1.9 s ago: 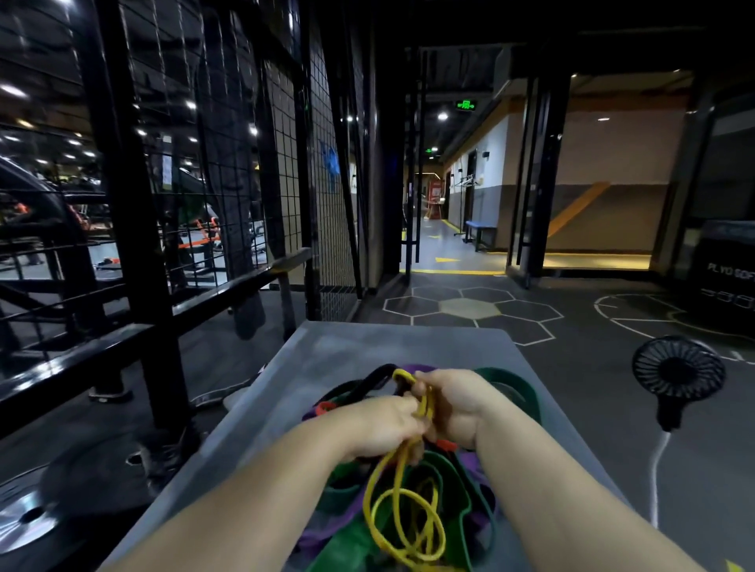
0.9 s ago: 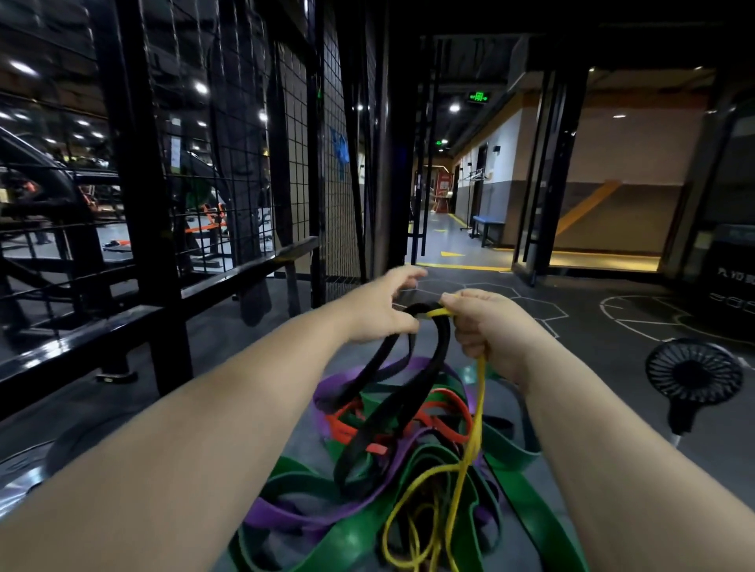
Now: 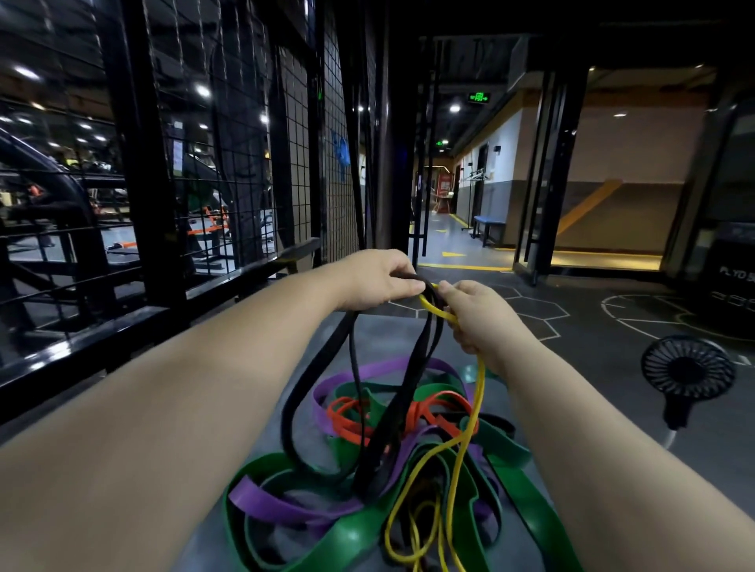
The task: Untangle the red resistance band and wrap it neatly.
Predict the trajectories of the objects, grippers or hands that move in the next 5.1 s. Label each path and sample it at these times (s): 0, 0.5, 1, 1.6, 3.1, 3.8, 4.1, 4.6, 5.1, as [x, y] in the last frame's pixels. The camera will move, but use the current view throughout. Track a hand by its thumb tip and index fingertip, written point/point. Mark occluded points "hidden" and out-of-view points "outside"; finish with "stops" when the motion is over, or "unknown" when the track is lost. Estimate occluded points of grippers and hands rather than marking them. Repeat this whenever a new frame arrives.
thin yellow resistance band: [451, 460] [447, 462] [440, 463] [441, 465] [435, 487] [431, 491] [433, 489] [426, 508] [432, 500]
black resistance band: [366, 395] [358, 418] [392, 434] [390, 437] [381, 370] [379, 409] [379, 407] [387, 420] [386, 403]
left hand: [424, 283]/[416, 287] [403, 324]/[392, 307] [411, 327]/[387, 315] [396, 315]/[392, 334] [354, 300]/[344, 306] [417, 366]/[399, 350] [411, 352]/[402, 340] [399, 375]/[410, 366] [383, 346]/[390, 334]
right hand: [441, 280]/[439, 304] [431, 306]/[434, 318] [444, 316]/[429, 342] [418, 338]/[416, 359] [424, 376]/[427, 382] [419, 370]/[419, 385] [424, 382]/[415, 393] [417, 372]/[414, 378] [419, 366]/[427, 393]

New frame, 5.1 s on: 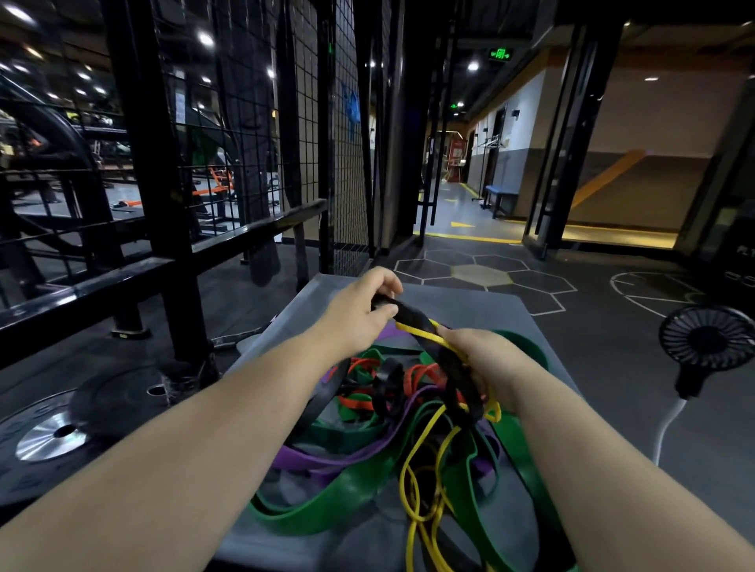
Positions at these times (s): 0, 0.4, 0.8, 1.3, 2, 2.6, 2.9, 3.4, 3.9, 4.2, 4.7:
thin yellow resistance band: [436, 454] [436, 456] [439, 458] [443, 461] [440, 470] [445, 469] [456, 467] [472, 479] outside outside outside
black resistance band: [395, 360] [406, 364] [411, 362] [394, 372] [364, 391] [366, 377] [373, 380] [339, 407] stops
left hand: [393, 304]/[401, 292] [425, 341]/[422, 322] [428, 332]/[413, 325] [385, 304]/[366, 322] [441, 372]/[429, 377] [431, 332]/[423, 341] [383, 312]/[380, 316] [493, 444]/[495, 442] [475, 558]/[465, 571] outside outside/[395, 557]
right hand: [430, 326]/[436, 353] [437, 314]/[431, 333] [450, 317]/[444, 340] [476, 363]/[470, 366] [464, 343]/[457, 359] [480, 343]/[472, 358] [506, 345]/[495, 369] [509, 346]/[502, 352] [539, 445]/[519, 463] [506, 500]/[496, 517] [456, 481]/[493, 529]

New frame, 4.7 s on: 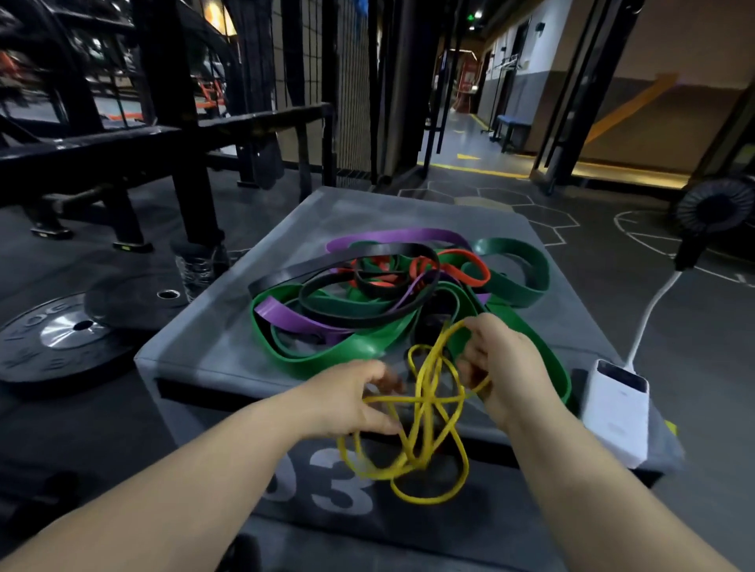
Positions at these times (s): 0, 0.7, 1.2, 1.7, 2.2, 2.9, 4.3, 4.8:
thin yellow resistance band: [422, 419] [418, 409] [418, 408] [435, 394] [414, 421] [411, 390] [401, 449] [386, 426]
left hand: [404, 429]/[403, 387] [384, 367]/[398, 370] [409, 367]/[387, 399] [388, 395]/[385, 406] [408, 367]/[407, 366] [365, 324]/[362, 343] [410, 336]/[409, 352] [382, 312]/[385, 331]
right hand: [463, 322]/[495, 349] [453, 300]/[470, 338] [488, 283]/[459, 264] [574, 262]/[600, 239] [400, 335]/[389, 355] [464, 304]/[448, 326] [411, 326]/[409, 383] [421, 316]/[450, 378]

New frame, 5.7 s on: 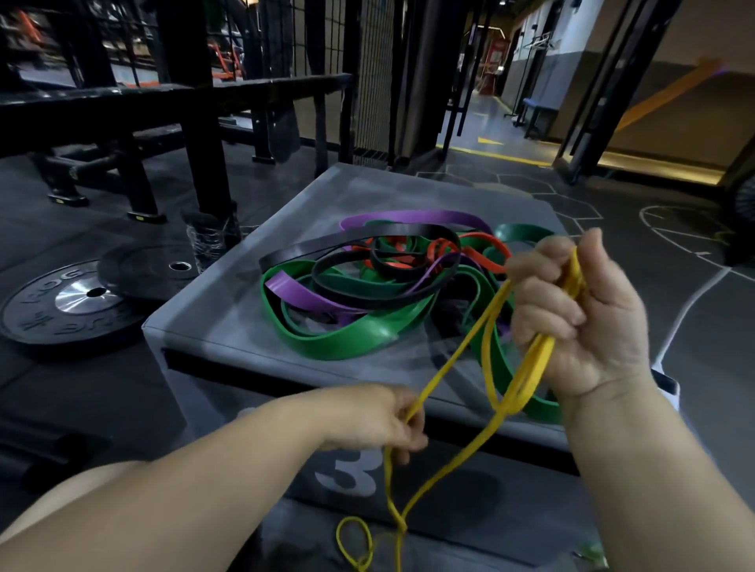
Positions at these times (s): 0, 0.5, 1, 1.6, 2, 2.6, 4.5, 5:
thin yellow resistance band: [490, 389] [497, 380] [514, 377] [408, 414] [411, 428] [412, 416] [527, 379] [418, 419]
left hand: [428, 436]/[421, 431] [416, 403]/[401, 406] [441, 385]/[427, 390] [426, 328]/[396, 312] [420, 319]/[414, 331] [421, 321]/[417, 325] [414, 355]/[418, 370] [422, 293]/[426, 305]
right hand: [561, 233]/[541, 253] [651, 233]/[640, 222] [611, 245]/[594, 235] [431, 294]/[399, 370] [418, 309]/[420, 375] [434, 318]/[409, 388] [624, 233]/[620, 252] [425, 291]/[395, 353]

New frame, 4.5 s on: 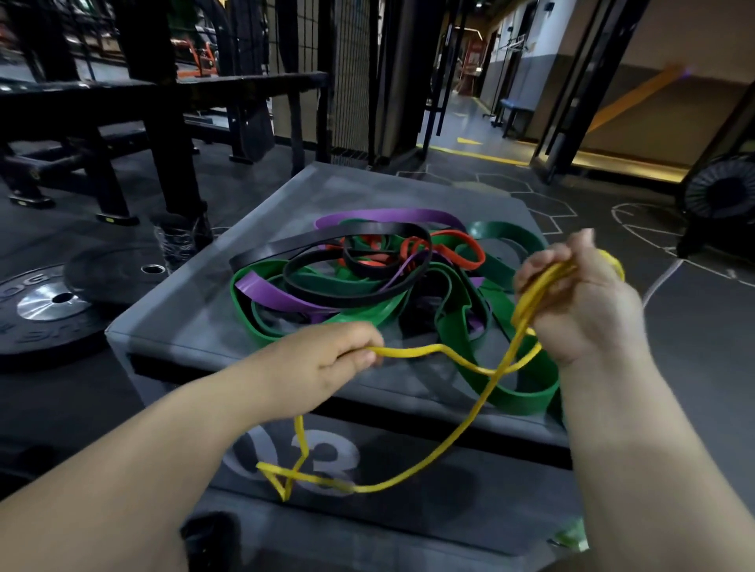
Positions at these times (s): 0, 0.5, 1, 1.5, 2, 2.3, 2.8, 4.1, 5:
thin yellow resistance band: [490, 372] [379, 414] [371, 416] [371, 399] [373, 380] [384, 375] [471, 329] [405, 391] [382, 411]
left hand: [381, 352]/[384, 367] [381, 290]/[385, 301] [382, 312]/[390, 332] [383, 331]/[368, 310] [360, 300]/[350, 284] [371, 314]/[359, 303] [408, 428]/[390, 444] [380, 353]/[356, 341] [375, 301]/[395, 303]
right hand: [580, 228]/[574, 246] [386, 288]/[357, 350] [378, 351]/[395, 383] [404, 343]/[415, 371] [390, 344]/[361, 352] [411, 293]/[428, 325] [519, 224]/[510, 253] [417, 282]/[414, 324] [391, 312]/[380, 368]

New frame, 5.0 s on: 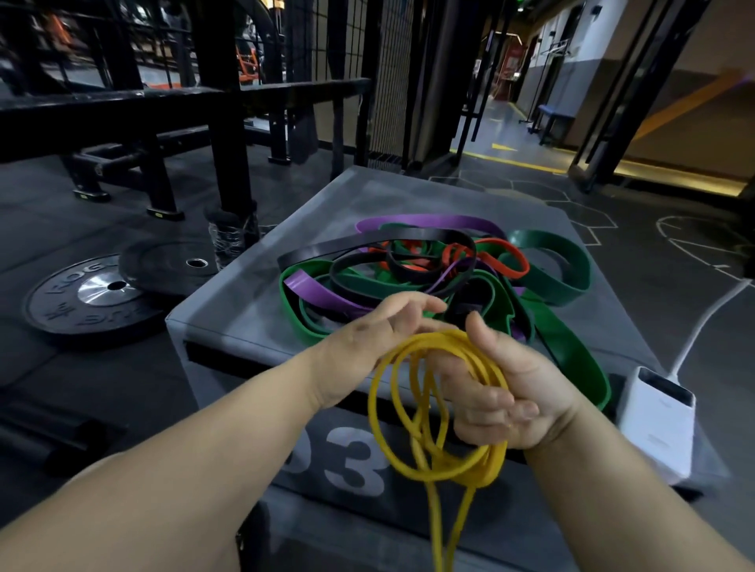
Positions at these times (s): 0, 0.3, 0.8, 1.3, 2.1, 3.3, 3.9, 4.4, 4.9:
thin yellow resistance band: [439, 413] [439, 416] [441, 380] [468, 364] [521, 339] [502, 349] [431, 391] [449, 389] [451, 372]
left hand: [438, 306]/[448, 308] [461, 381]/[438, 362] [463, 345]/[416, 337] [449, 341]/[437, 353] [432, 400]/[412, 410] [396, 348]/[406, 332] [448, 368]/[433, 328] [438, 377]/[439, 324] [427, 338]/[411, 333]
right hand: [451, 317]/[439, 370] [456, 329]/[465, 379] [493, 317]/[511, 355] [528, 261]/[514, 289] [624, 244]/[616, 275] [562, 275]/[557, 300] [429, 321]/[407, 350] [467, 338]/[453, 352] [473, 326]/[499, 352]

